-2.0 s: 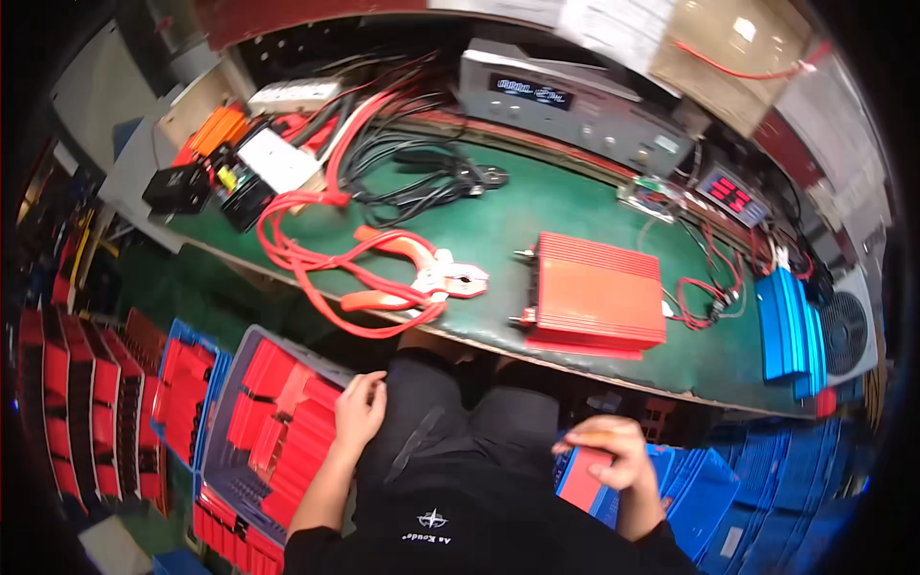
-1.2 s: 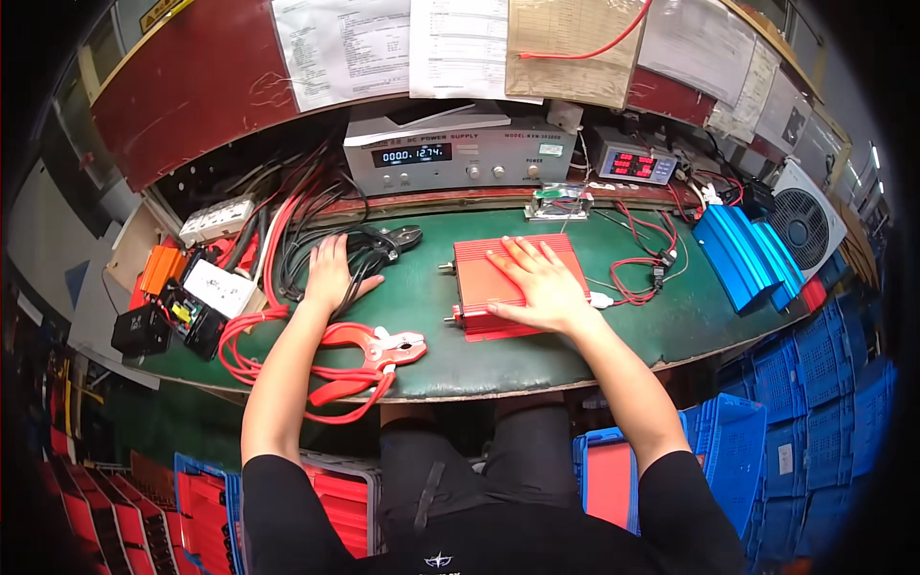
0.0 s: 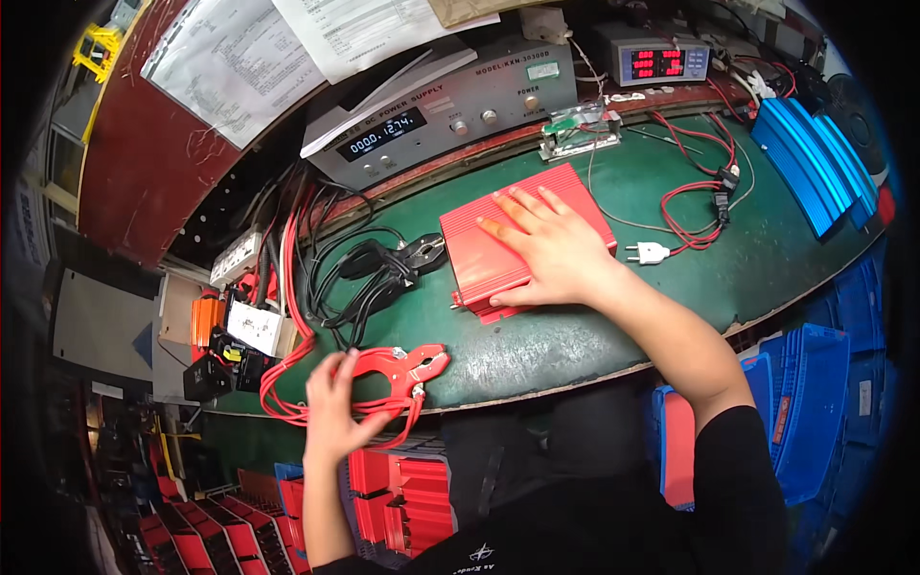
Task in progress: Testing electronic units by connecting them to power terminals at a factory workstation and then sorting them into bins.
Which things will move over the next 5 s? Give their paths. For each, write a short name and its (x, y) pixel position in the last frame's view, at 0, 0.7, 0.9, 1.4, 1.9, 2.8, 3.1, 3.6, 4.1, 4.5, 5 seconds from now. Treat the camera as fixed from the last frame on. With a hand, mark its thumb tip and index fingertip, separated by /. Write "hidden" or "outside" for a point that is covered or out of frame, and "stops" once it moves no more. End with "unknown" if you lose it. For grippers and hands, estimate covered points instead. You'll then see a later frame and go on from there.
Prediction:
red ribbed power inverter: (523, 241) (523, 241) (523, 241) (521, 238) (519, 264) (554, 282) (545, 285) (528, 281) stops
red clamp with cable: (404, 372) (418, 343) (420, 343) (429, 330) (408, 340) hidden hidden (392, 336) stops
white plug with red wires: (650, 253) (650, 253) (650, 253) (650, 253) (650, 253) (611, 233) (606, 238) stops
left hand: (381, 407)/(353, 356) (422, 392)/(377, 339) (427, 389)/(382, 337) (427, 371)/(387, 322) (398, 365)/(355, 317) (582, 191)/(570, 205) (592, 191)/(568, 207) (591, 185)/(572, 199) stops
right hand: (499, 295)/(490, 216) (495, 290)/(489, 215) (496, 289)/(487, 217) (501, 282)/(481, 216) (500, 333)/(479, 266) (616, 251)/(612, 225) (609, 258)/(606, 233) (604, 262)/(602, 236) stops

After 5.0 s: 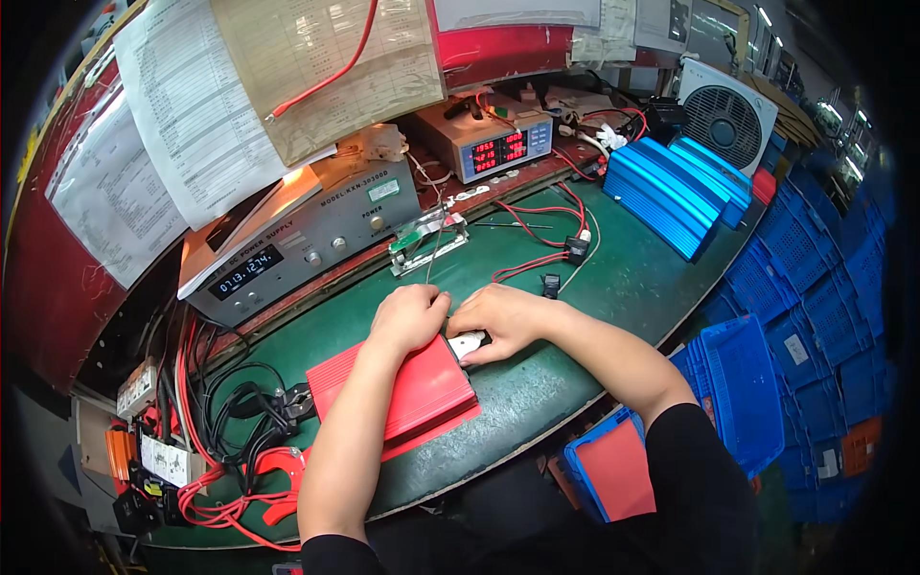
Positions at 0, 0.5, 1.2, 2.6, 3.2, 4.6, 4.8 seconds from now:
red ribbed power inverter: (404, 394) (404, 395) (407, 396) (405, 391) (383, 394) (402, 366) (426, 378)
white plug with red wires: (466, 345) (465, 344) (470, 376) (478, 377) hidden hidden hidden
left hand: (444, 296)/(435, 306) (445, 299)/(436, 309) (449, 313)/(430, 324) (450, 301)/(439, 310) (243, 423)/(247, 387) (310, 497)/(262, 460) (316, 521)/(277, 500)
right hand: (468, 363)/(456, 340) (464, 364)/(455, 340) (473, 375)/(494, 383) (482, 390)/(485, 369) (456, 415)/(409, 383) (439, 384)/(376, 318) (454, 395)/(407, 327)

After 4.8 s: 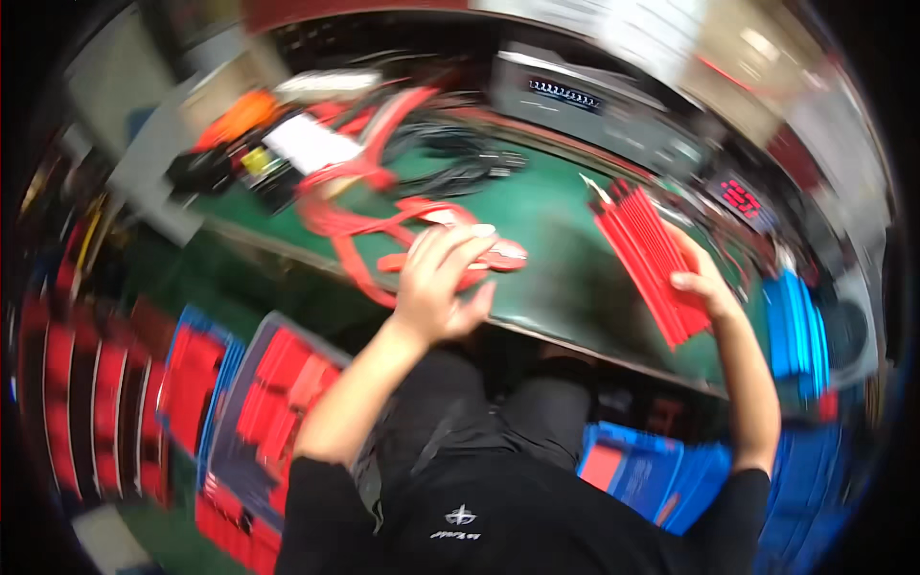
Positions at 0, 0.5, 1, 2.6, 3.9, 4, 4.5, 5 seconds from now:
red ribbed power inverter: (654, 263) (628, 492) (596, 488) (625, 485) hidden hidden (652, 471) (652, 471)
red ribbed power inverter: hidden hidden hidden hidden (353, 395) (348, 397) (397, 417) (625, 262)
left hand: (493, 282)/(489, 236) (617, 479)/(619, 456) (468, 370)/(474, 357) (438, 395)/(445, 389) (363, 379)/(332, 400) (353, 387)/(327, 406) (369, 443)/(368, 387) (453, 160)/(453, 135)
right hand: (680, 282)/(656, 228) (638, 523)/(631, 494) (590, 490)/(609, 492) (628, 489)/(620, 493) (658, 409)/(655, 398) (640, 394)/(640, 387) (464, 446)/(470, 354) (613, 295)/(618, 236)

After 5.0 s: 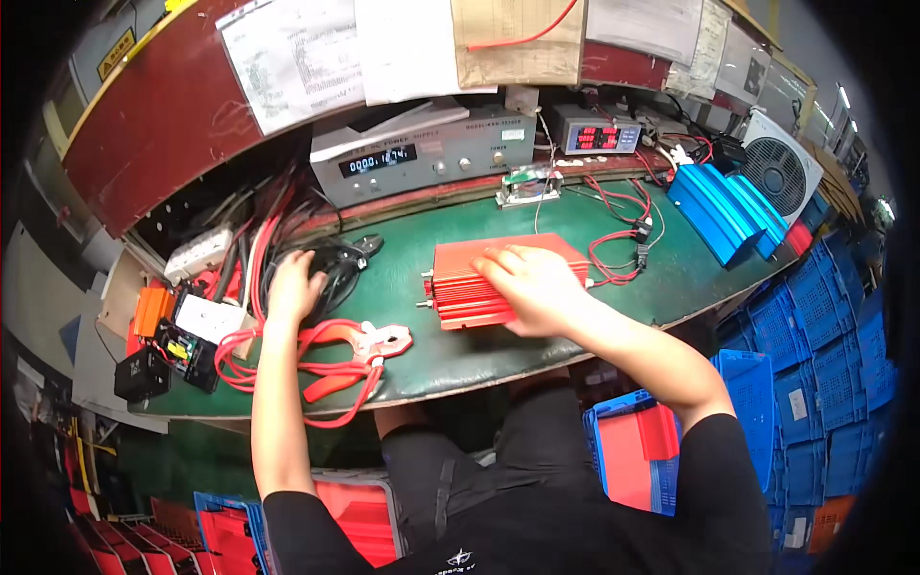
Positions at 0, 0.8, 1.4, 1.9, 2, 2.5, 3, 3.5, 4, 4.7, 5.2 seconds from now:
red ribbed power inverter: (503, 280) (485, 267) (470, 263) (466, 264) (466, 264) (468, 260) (467, 256) (485, 275) (488, 291) (482, 290) (491, 288)
red clamp with cable: (367, 346) (367, 346) (367, 346) (372, 367) (368, 367) (375, 330) (385, 322) (396, 299) stops
black clamp with cable: (349, 254) (360, 272) (370, 269) (378, 267) stops
white plug with red wires: hidden hidden hidden hidden hidden hidden hidden (574, 265) (566, 250) (550, 255) (553, 256)
left hand: (320, 275)/(309, 252) (352, 299)/(326, 256) (356, 298)/(334, 257) (368, 407)/(341, 344) (364, 404)/(333, 346) (376, 375)/(341, 319) (377, 359)/(353, 312) (399, 334)/(384, 282) (526, 237)/(511, 243) (521, 229)/(511, 236) (507, 221)/(503, 234)
right hand: (509, 315)/(481, 264) (530, 229)/(532, 210) (507, 221)/(508, 204) (507, 221)/(508, 205) (508, 220)/(507, 204) (508, 220)/(507, 202) (502, 215)/(498, 199) (572, 289)/(568, 267) (553, 269)/(544, 254) (535, 281)/(529, 262) (535, 278)/(531, 259)

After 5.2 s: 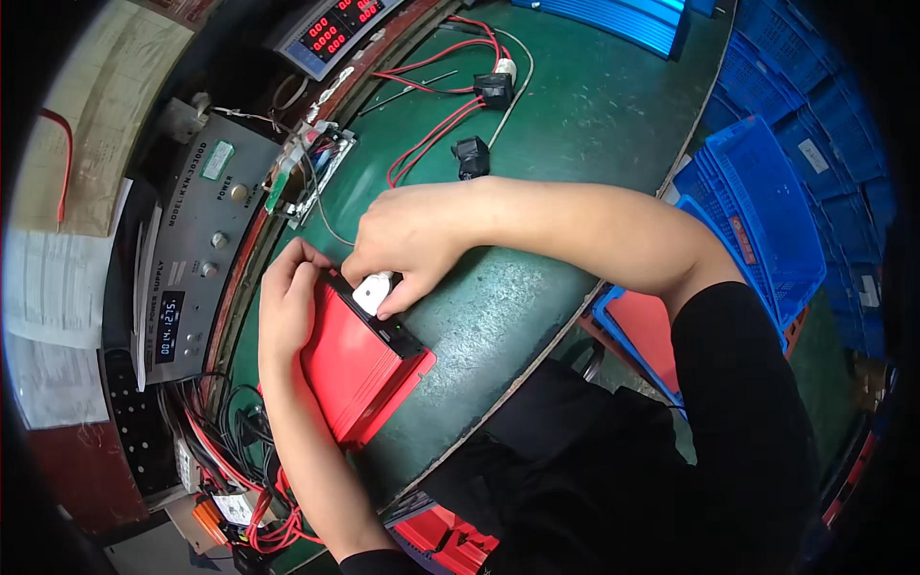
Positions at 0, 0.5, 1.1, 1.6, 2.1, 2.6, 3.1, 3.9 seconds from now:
white plug with red wires: (374, 293) (373, 292) (379, 290) (384, 285) (383, 284) (384, 284) (391, 278) (386, 284)
left hand: (308, 258)/(322, 268) (296, 246)/(324, 268) (335, 269)/(332, 260) (345, 272)/(345, 268) stops
right hand: (390, 311)/(370, 282) (392, 311)/(374, 279) (395, 310)/(380, 280) (395, 308)/(379, 279) (394, 309)/(379, 280) (396, 308)/(381, 277) (402, 300)/(387, 271) (399, 305)/(383, 276)

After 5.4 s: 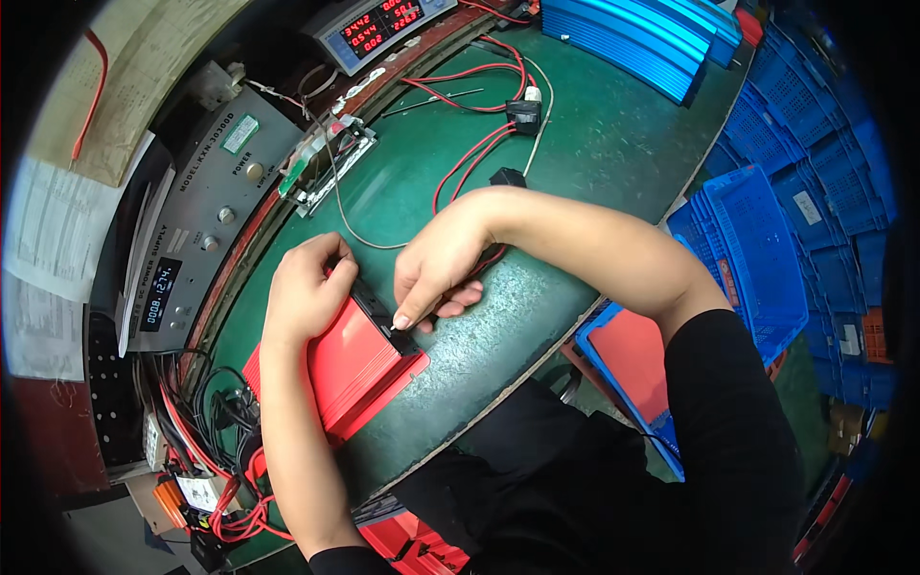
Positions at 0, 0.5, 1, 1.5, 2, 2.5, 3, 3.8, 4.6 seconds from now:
red ribbed power inverter: (345, 365) (315, 399) (292, 426) (275, 428) (245, 477) (245, 477) (245, 477) outside (665, 354)
red clamp with cable: (257, 466) (257, 466) (257, 466) (257, 466) (257, 466) (257, 466) (298, 472) (308, 494) (309, 466)
black clamp with cable: (240, 408) (240, 408) (240, 408) (240, 408) (254, 404) (265, 396) (231, 386) stops
white plug with red wires: (398, 326) (407, 315) (424, 297) (450, 223) hidden hidden hidden hidden (512, 294)
left hand: (347, 262)/(342, 263) (353, 260)/(344, 263) (355, 252)/(347, 254) (356, 231)/(346, 242) (250, 460)/(223, 405) (267, 444)/(227, 392) (319, 479)/(272, 448) (323, 544)/(255, 509) (582, 426)/(580, 394)
right hand: (400, 330)/(441, 331) (387, 334)/(433, 337) (424, 337)/(418, 300) (431, 266)/(441, 235) (400, 365)/(328, 344) (391, 341)/(323, 318) (410, 345)/(336, 315) (661, 482)/(562, 328) (666, 354)/(675, 329)

